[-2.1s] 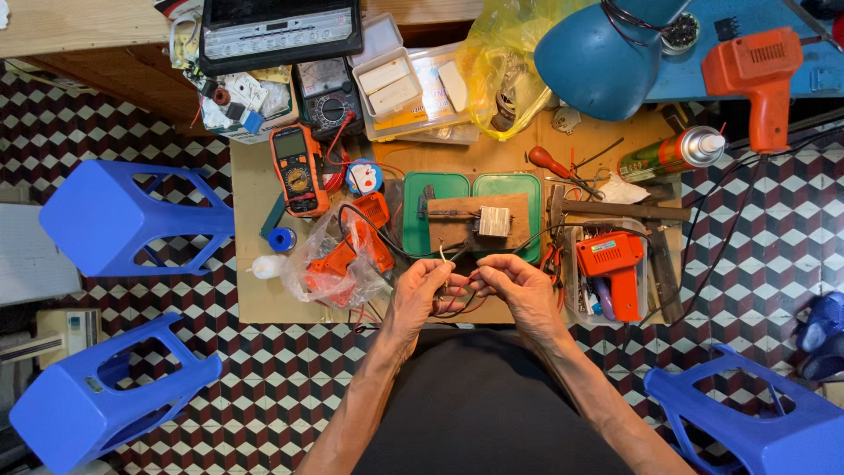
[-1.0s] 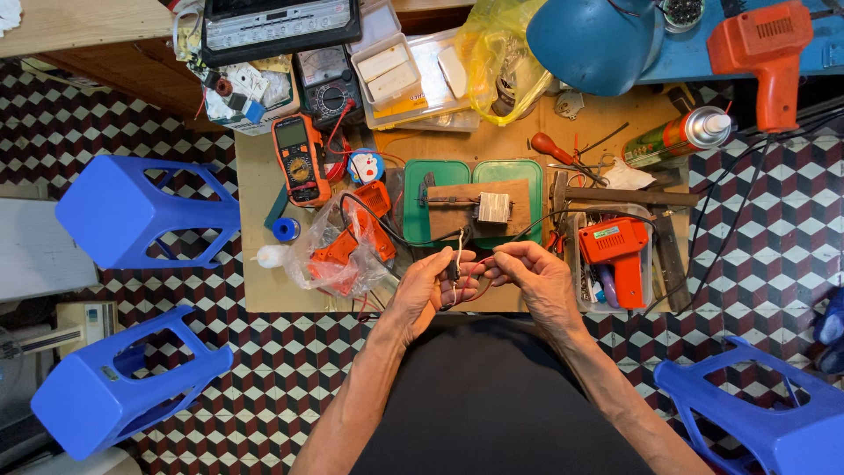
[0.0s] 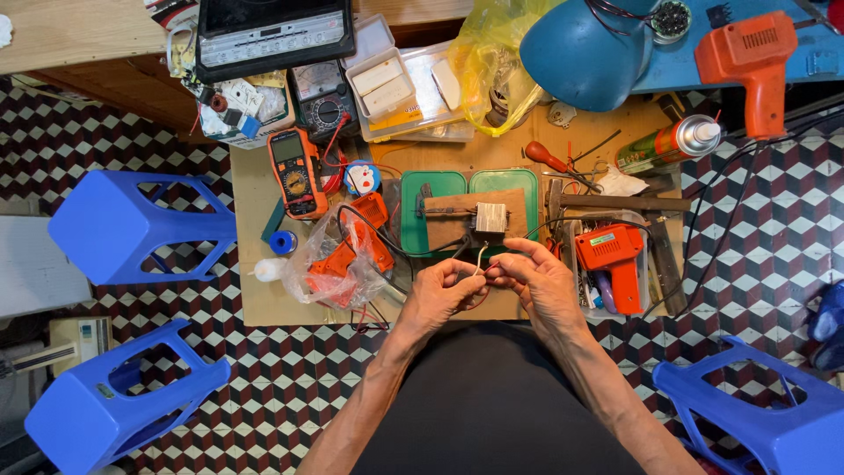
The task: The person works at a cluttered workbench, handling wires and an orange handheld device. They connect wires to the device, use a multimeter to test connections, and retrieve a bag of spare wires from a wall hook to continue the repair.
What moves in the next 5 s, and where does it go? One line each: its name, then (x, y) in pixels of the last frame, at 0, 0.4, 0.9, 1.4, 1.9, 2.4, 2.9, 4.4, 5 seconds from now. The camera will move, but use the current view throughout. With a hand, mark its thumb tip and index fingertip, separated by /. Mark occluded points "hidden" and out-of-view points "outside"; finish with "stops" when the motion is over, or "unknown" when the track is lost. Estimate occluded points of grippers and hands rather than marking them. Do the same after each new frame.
black power cord with switch and wires: (475, 276) (476, 277) (476, 277) (476, 278) (470, 277) (455, 270) (462, 262) (503, 338) (502, 243)
left hand: (480, 276)/(481, 273) (479, 279)/(480, 275) (478, 278)/(478, 276) (479, 279)/(480, 278) (476, 272)/(476, 274) (445, 249)/(468, 268) (465, 284)/(471, 254) (513, 345)/(518, 336) (467, 288)/(472, 281)
right hand: (510, 258)/(508, 242) (512, 257)/(508, 245) (512, 257)/(499, 256) (507, 262)/(496, 263) (496, 253)/(495, 253) (509, 237)/(502, 239) (515, 229)/(508, 224) (808, 294)/(793, 284) (596, 221)/(599, 218)

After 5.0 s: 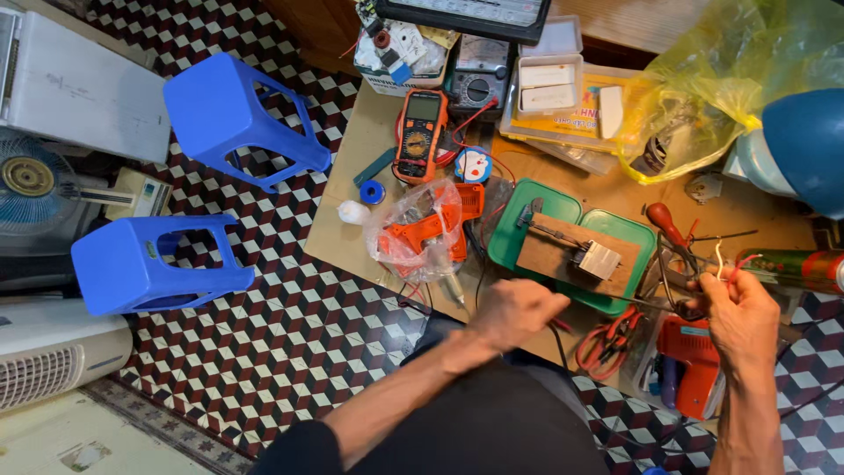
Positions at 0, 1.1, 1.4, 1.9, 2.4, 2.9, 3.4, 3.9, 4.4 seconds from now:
black power cord with switch and wires: (692, 297) (657, 249) stops
orange soldering gun casing half: (415, 230) (415, 230) (415, 230) (415, 230) (391, 249) (394, 216) (455, 194) (461, 197) (467, 214)
clear plastic bag of parts: (417, 231) (402, 198) (400, 200) (385, 203) (365, 230) (359, 195) (394, 193) (392, 278) (392, 278)
left hand: (552, 310)/(557, 304) (408, 221)/(401, 212) (406, 216)/(402, 215) (383, 173)/(383, 178) (383, 190)/(392, 192) (360, 182)/(366, 184) (400, 207)/(400, 202) (418, 181)/(440, 183) (432, 192)/(450, 186)
right hand: (706, 276)/(704, 272) (463, 246)/(470, 229) (475, 254)/(483, 238) (428, 258)/(427, 241) (427, 257)/(421, 235) (428, 257)/(444, 252) (470, 246)/(504, 243) (469, 248)/(502, 243) (477, 261)/(478, 259)

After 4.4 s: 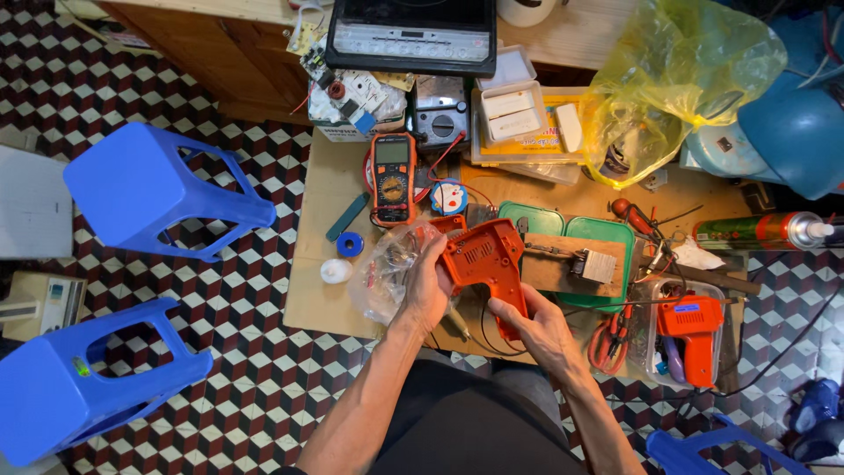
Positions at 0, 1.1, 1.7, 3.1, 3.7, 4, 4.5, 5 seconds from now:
orange soldering gun casing half: (485, 261) (721, 344) (749, 344) (584, 274) stops
metal transformer with soldering tip: (595, 265) (595, 265) (595, 265) (559, 285) (582, 275) (569, 267) (594, 289) (613, 322)
left hand: (440, 238)/(456, 230) (547, 251)/(554, 252) (566, 268)/(568, 247) (542, 300)/(520, 268) (563, 277)/(560, 267) (550, 265)/(552, 266) (561, 301)/(565, 288) (581, 336)/(564, 306)
right hand: (496, 302)/(494, 298) (639, 374)/(622, 374) (661, 368)/(644, 367) (596, 329)/(595, 317) (580, 293)/(567, 271) (634, 279)/(604, 270) (585, 314)/(567, 283) (622, 334)/(603, 310)

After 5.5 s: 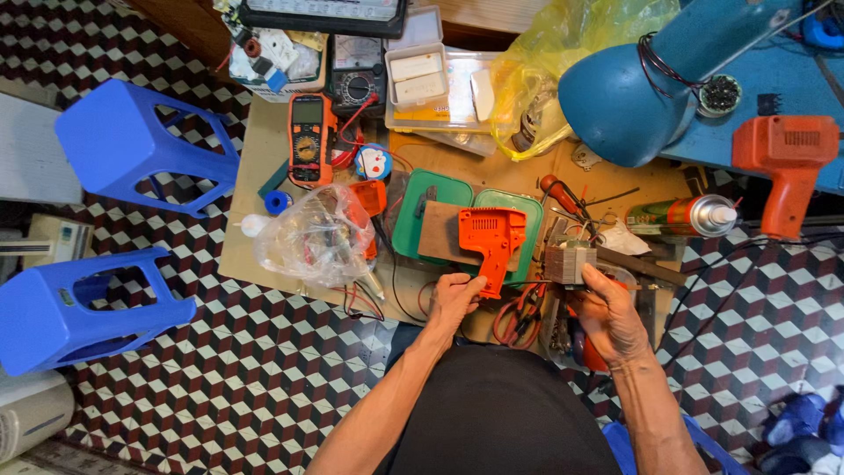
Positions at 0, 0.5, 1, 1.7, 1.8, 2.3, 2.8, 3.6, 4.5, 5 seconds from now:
orange soldering gun casing half: (492, 237) (482, 221) (491, 225) (492, 245) (493, 244) (494, 245) (494, 239) (496, 235) (495, 235) (494, 229)
metal transformer with soldering tip: (570, 265) (557, 238) (554, 229) (500, 217) (501, 216) (500, 215) (500, 210) stops
left hand: (482, 281)/(470, 280) (484, 263)/(475, 259) (480, 265)/(481, 261) (485, 267)/(488, 265) (485, 267)/(488, 265) (487, 267)/(486, 263) (487, 262)/(487, 259) (488, 259)/(490, 254) (488, 256)/(488, 252) (483, 250)/(485, 241)
right hand: (589, 270)/(570, 257) (581, 242)/(562, 230) (557, 232)/(553, 218) (507, 239)/(514, 199) (507, 238)/(514, 198) (503, 234)/(510, 197) (502, 230)/(510, 191) (505, 227)/(517, 187) stops

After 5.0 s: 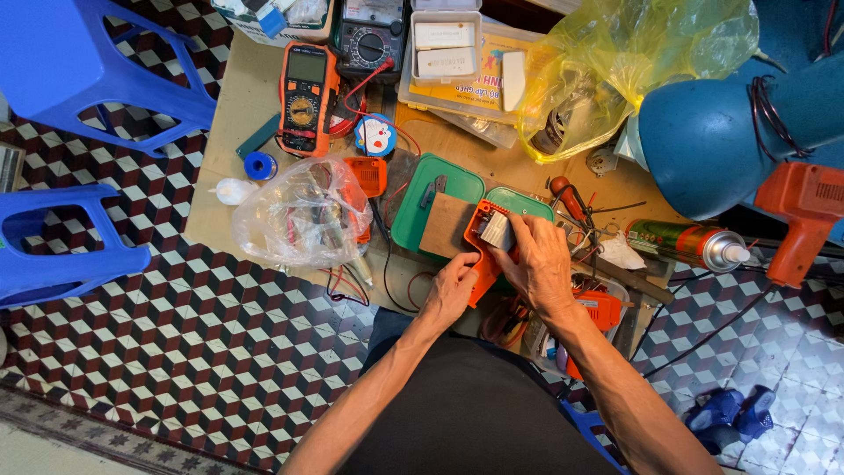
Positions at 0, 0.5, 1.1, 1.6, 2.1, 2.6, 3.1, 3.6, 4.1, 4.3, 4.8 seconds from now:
orange soldering gun casing half: (485, 251) (488, 237) (477, 237) (478, 240) (476, 243) (476, 239) (481, 228) (475, 235) (505, 267) (519, 280) (524, 275)
metal transformer with soldering tip: (496, 231) (504, 225) (503, 223) (505, 220) (501, 227) (499, 226) (495, 224) (476, 219) (494, 251) (522, 267) (515, 267)
left hand: (473, 272)/(474, 260) (457, 249)/(463, 237) (463, 230)/(463, 210) (472, 231)/(468, 202) (460, 242)/(462, 212) (457, 243)/(460, 211) (467, 241)/(455, 209) (459, 245)/(443, 235) (488, 299)/(470, 288) (513, 288)/(510, 247) (520, 283)/(510, 251)
right hand: (494, 251)/(511, 213) (492, 248)/(531, 209) (490, 238)/(519, 208) (496, 232)/(509, 214) (489, 238)/(513, 218) (485, 239)/(513, 215) (482, 246)/(516, 208) (585, 246)/(585, 237) (536, 270)/(531, 259) (526, 270)/(516, 263) (528, 249)/(516, 244)

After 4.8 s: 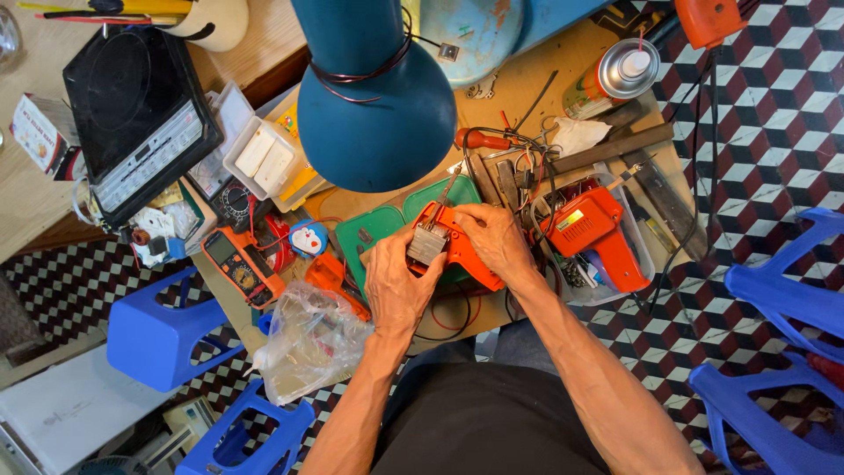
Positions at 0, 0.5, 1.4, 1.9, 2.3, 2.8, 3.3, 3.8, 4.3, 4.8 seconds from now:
orange soldering gun casing half: (455, 245) (453, 243) (458, 238) (457, 231) (462, 231) (465, 227) (467, 220) stops
metal transformer with soldering tip: (426, 245) (422, 243) (426, 235) (430, 232) (434, 231) (434, 224) (437, 219) (447, 211) (431, 207) (430, 209)
left hand: (441, 258)/(411, 234) (436, 253)/(408, 233) (436, 247)/(413, 219) (440, 248)/(416, 217) (444, 248)/(419, 217) (445, 242)/(419, 212) (445, 235)/(421, 202) (390, 220)/(378, 201) (442, 222)/(420, 189) (445, 220)/(424, 190)
right hand: (459, 215)/(455, 211) (454, 213)/(451, 208) (468, 212)/(463, 205) (471, 189)/(466, 190) (475, 186)/(472, 185) (501, 208)/(492, 208) (491, 222)/(491, 212) stops

